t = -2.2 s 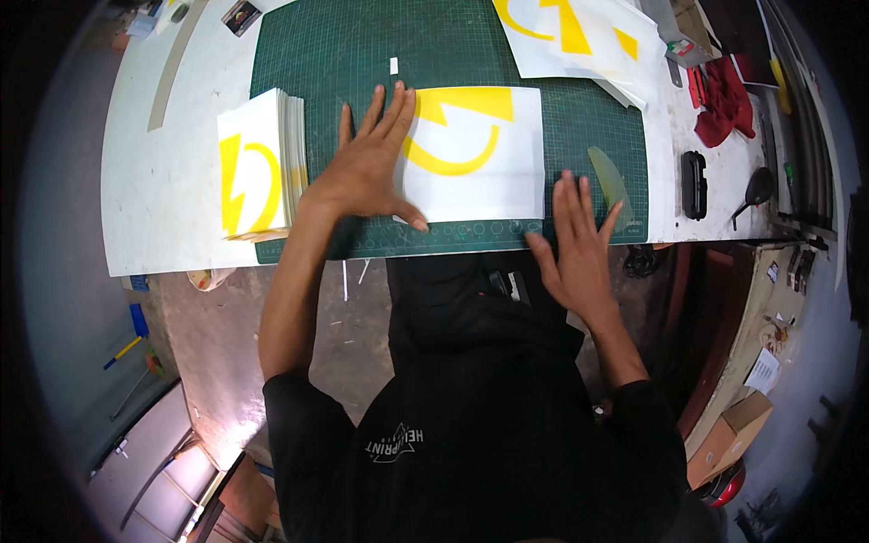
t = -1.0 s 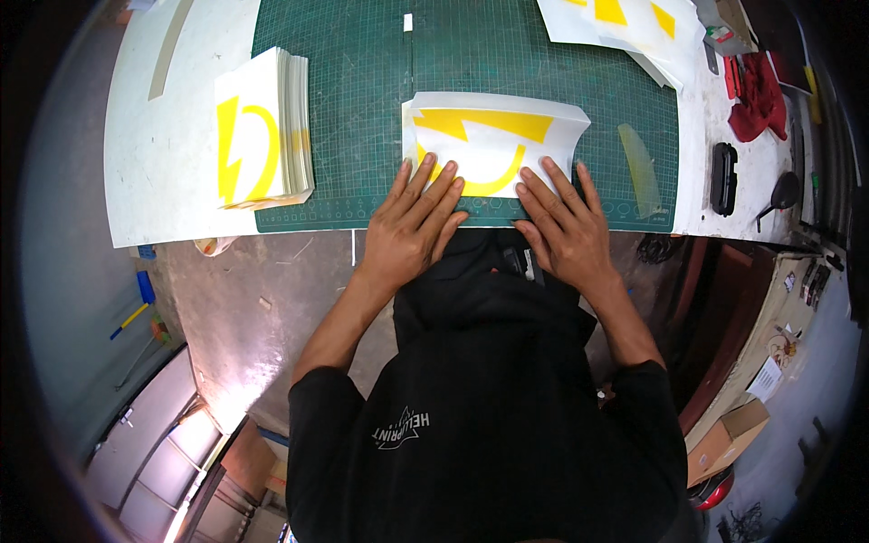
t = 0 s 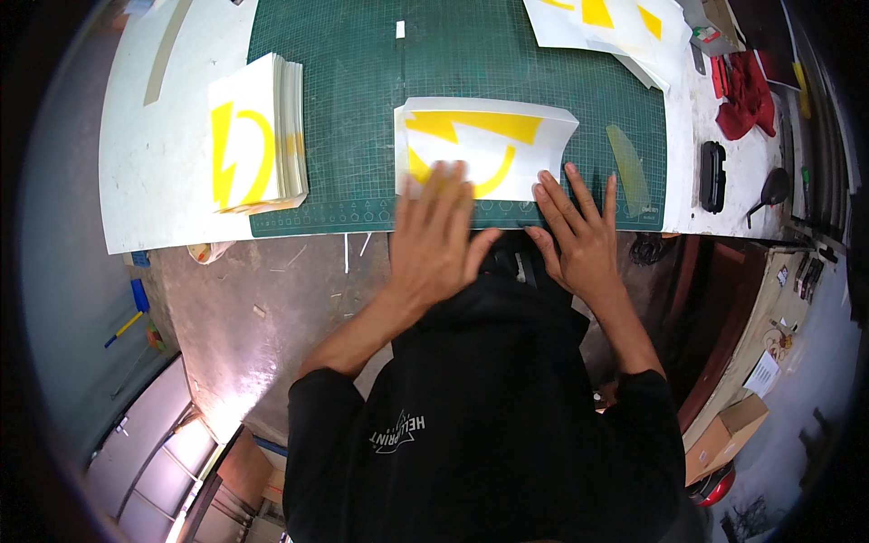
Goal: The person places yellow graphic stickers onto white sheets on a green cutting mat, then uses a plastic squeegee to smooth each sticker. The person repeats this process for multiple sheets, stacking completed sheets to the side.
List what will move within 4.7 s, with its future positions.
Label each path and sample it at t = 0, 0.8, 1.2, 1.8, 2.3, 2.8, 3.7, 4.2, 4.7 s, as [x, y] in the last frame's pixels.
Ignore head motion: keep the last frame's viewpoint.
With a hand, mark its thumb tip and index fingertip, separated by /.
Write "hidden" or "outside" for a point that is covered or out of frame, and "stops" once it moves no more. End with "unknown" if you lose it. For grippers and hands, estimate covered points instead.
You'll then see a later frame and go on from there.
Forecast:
white paper bag with yellow lightning logo: [482, 149] [484, 150] [479, 151] [475, 150] [490, 153] [491, 152] [490, 129] stops
translucent yellowish plastic squeegee: [629, 168] [629, 168] [605, 147] [561, 113] [584, 161] [440, 225] [491, 243] [488, 175] [602, 153]
left hand: [489, 233]/[469, 185] [494, 190]/[472, 122] [495, 184]/[449, 112] [494, 188]/[440, 118] [512, 204]/[447, 131] [476, 101]/[498, 98] [482, 148]/[474, 97] [482, 193]/[477, 97] [503, 217]/[517, 182]
right hand: [529, 232]/[535, 186] [493, 114]/[496, 93] [589, 165]/[617, 130] [559, 128]/[565, 109] [591, 185]/[605, 166] [463, 241]/[450, 230] [523, 258]/[508, 247] [518, 184]/[500, 162] [609, 147]/[618, 121]

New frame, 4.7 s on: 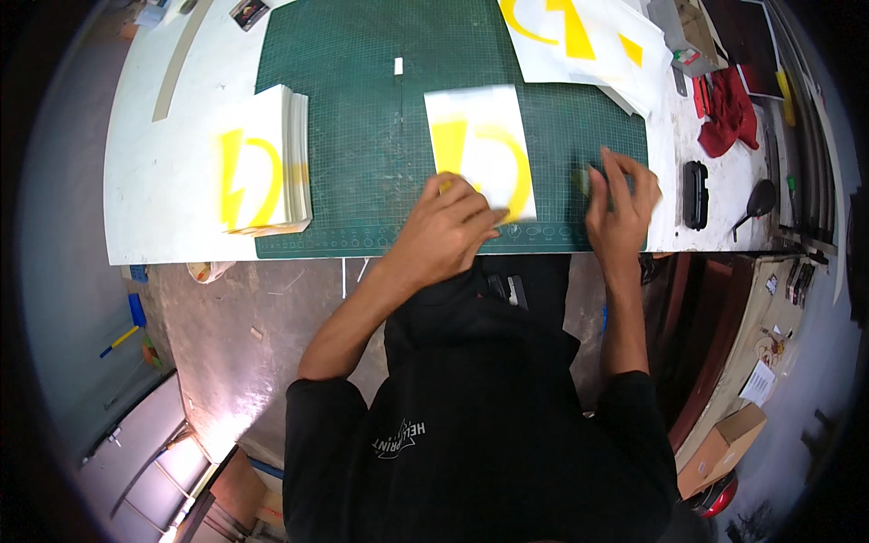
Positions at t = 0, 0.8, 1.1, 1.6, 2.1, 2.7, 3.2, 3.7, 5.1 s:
white paper bag with yellow lightning logo: [481, 155] [257, 160] stops
white paper bag with yellow lightning logo: [576, 33] [529, 148] [524, 184] [517, 190] [506, 195] [495, 201] [484, 189] [492, 144] [482, 158]
translucent yellowish plastic squeegee: [585, 181] hidden hidden hidden hidden [613, 204] stops
left hand: [494, 243]/[507, 210] [261, 233]/[256, 220] [398, 212]/[389, 188] [439, 181]/[457, 193] [423, 183]/[439, 181] [412, 195]/[392, 185] [432, 155]/[452, 173] [439, 195]/[413, 143] [492, 261]/[485, 214]
right hand: [593, 174]/[601, 149] [586, 182]/[599, 162] [598, 174]/[612, 155] [579, 196]/[579, 197] [558, 218]/[548, 206] [556, 178]/[535, 185] [559, 170]/[532, 166] [534, 176]/[541, 159] [517, 241]/[518, 220]

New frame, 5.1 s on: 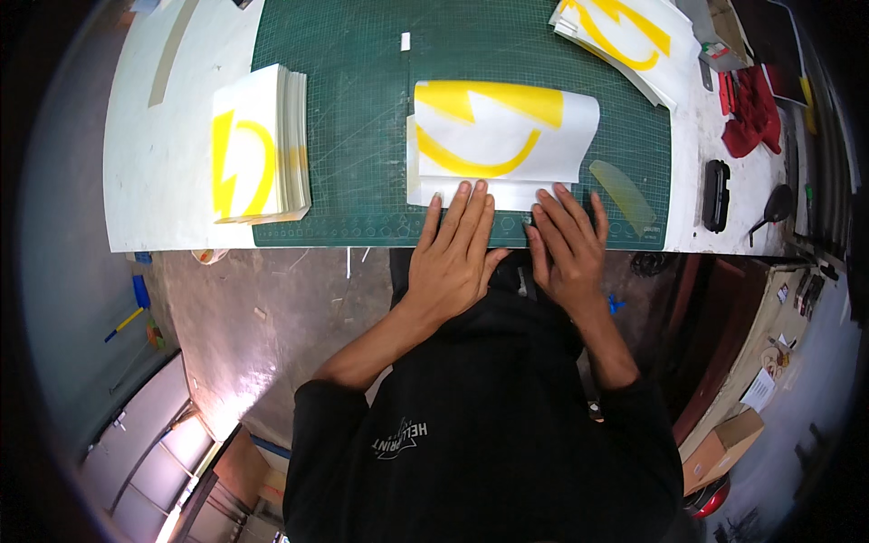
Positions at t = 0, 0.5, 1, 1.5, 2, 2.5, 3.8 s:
white paper bag with yellow lightning logo: [497, 144] [502, 144] [509, 143] [508, 133] [512, 128] [515, 134] [502, 147]
left hand: [503, 252]/[498, 202] [439, 237]/[425, 198] [500, 233]/[499, 200] [492, 194]/[497, 153] [502, 203]/[471, 91] [495, 208]/[478, 67] [456, 207]/[472, 174]
right hand: [530, 232]/[533, 210] [514, 238]/[521, 211] [562, 232]/[573, 203] [588, 82]/[600, 67] [511, 146]/[513, 110] [578, 142]/[587, 103] [535, 211]/[531, 184]

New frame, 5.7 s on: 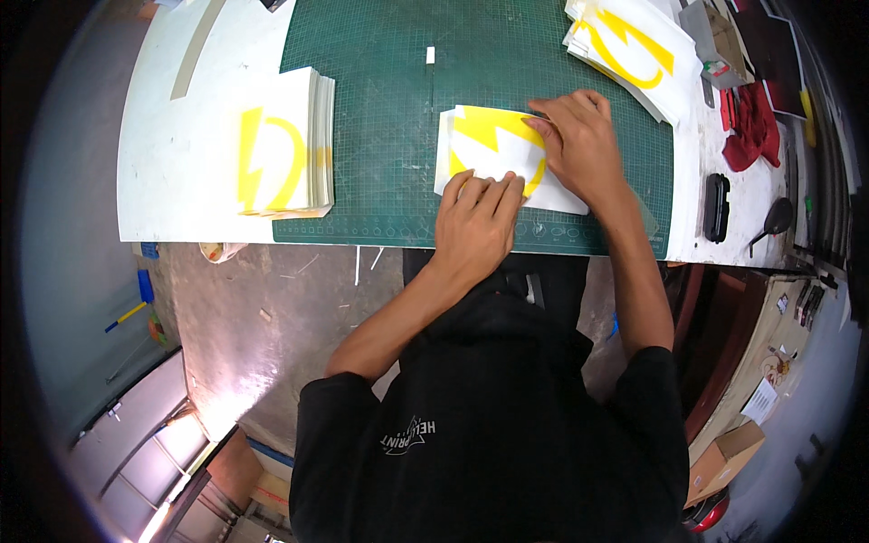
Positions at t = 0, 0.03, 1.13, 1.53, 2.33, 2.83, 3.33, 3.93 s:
white paper bag with yellow lightning logo: [513, 160] [513, 159] [512, 158] [511, 157] [515, 165] [501, 159] [501, 154] [326, 60]
translucent yellowish plastic squeegee: [644, 214] [644, 214] [523, 134] [605, 181] [522, 186] [514, 233] [594, 202] [650, 190]
left hand: [519, 212]/[514, 179] [518, 209]/[513, 175] [515, 181]/[488, 118] [516, 182]/[484, 118] [525, 138]/[535, 117] [505, 176]/[504, 130] [484, 234]/[507, 157] [267, 145]/[266, 141]
right hand: [533, 125]/[532, 109] [532, 124]/[532, 110] [538, 166]/[538, 141] [593, 217]/[603, 193] [531, 238]/[519, 215] [541, 249]/[522, 233] [604, 218]/[607, 195] [637, 99]/[638, 82]

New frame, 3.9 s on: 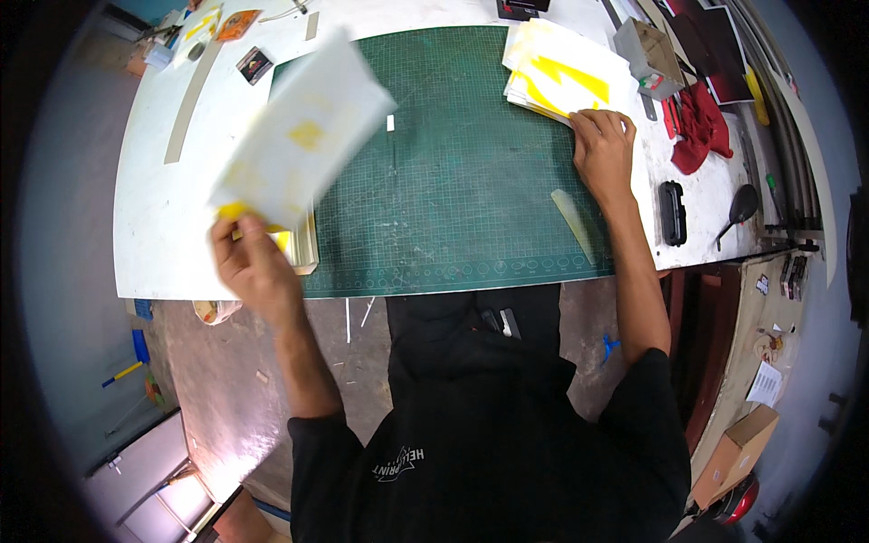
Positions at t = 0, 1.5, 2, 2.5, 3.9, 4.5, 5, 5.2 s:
white paper bag with yellow lightning logo: [301, 136] [255, 210] stops
white paper bag with yellow lightning logo: [573, 79] [482, 240] [477, 226] [472, 230] [469, 194] [466, 190] [474, 189] [474, 189]
left hand: [259, 213]/[257, 209] [407, 220]/[426, 224] [402, 219]/[378, 202] [418, 229]/[437, 225] [461, 286]/[455, 242] [456, 251]/[454, 217] [463, 251]/[439, 150] [462, 259]/[436, 143]
right hand: [578, 130]/[576, 115] [556, 249]/[557, 245] [532, 226]/[531, 218] [535, 215]/[531, 227] [482, 280]/[481, 254] [539, 137]/[538, 121] [477, 195]/[477, 166] [458, 174]/[457, 137]

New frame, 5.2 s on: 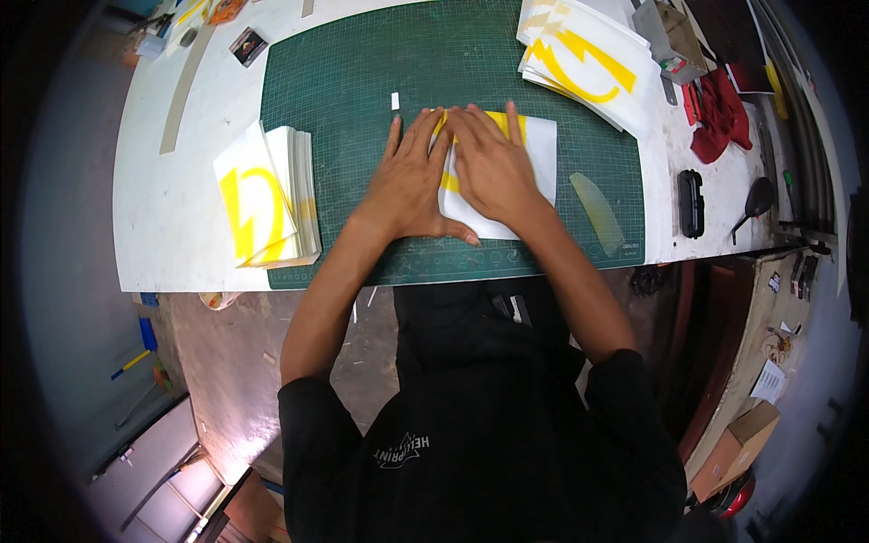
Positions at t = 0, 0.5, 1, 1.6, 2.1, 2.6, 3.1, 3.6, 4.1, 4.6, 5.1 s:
white paper bag with yellow lightning logo: [489, 174] [483, 177] [483, 195] stops
translucent yellowish plastic squeegee: [597, 212] [597, 212] [597, 212] [597, 212] [597, 212] [597, 212] [597, 212] [597, 212] [531, 196] [462, 184] [599, 204]
left hand: [474, 245]/[447, 122] [456, 224]/[453, 182] [453, 258]/[457, 232] [455, 260]/[455, 235] [453, 258]/[454, 236] [429, 238]/[433, 220] [429, 242]/[449, 217] [471, 236]/[471, 195] [473, 220]/[449, 166] [478, 225]/[440, 171] [480, 225]/[447, 173]
right hand: [470, 155]/[469, 116] [522, 216]/[517, 189] [521, 253]/[520, 233] [519, 256]/[519, 236] [521, 253]/[521, 236] [512, 235]/[502, 220] [555, 231]/[554, 213] [489, 153]/[482, 135] [544, 196]/[562, 155] [503, 203]/[500, 184] [592, 236]/[602, 215]

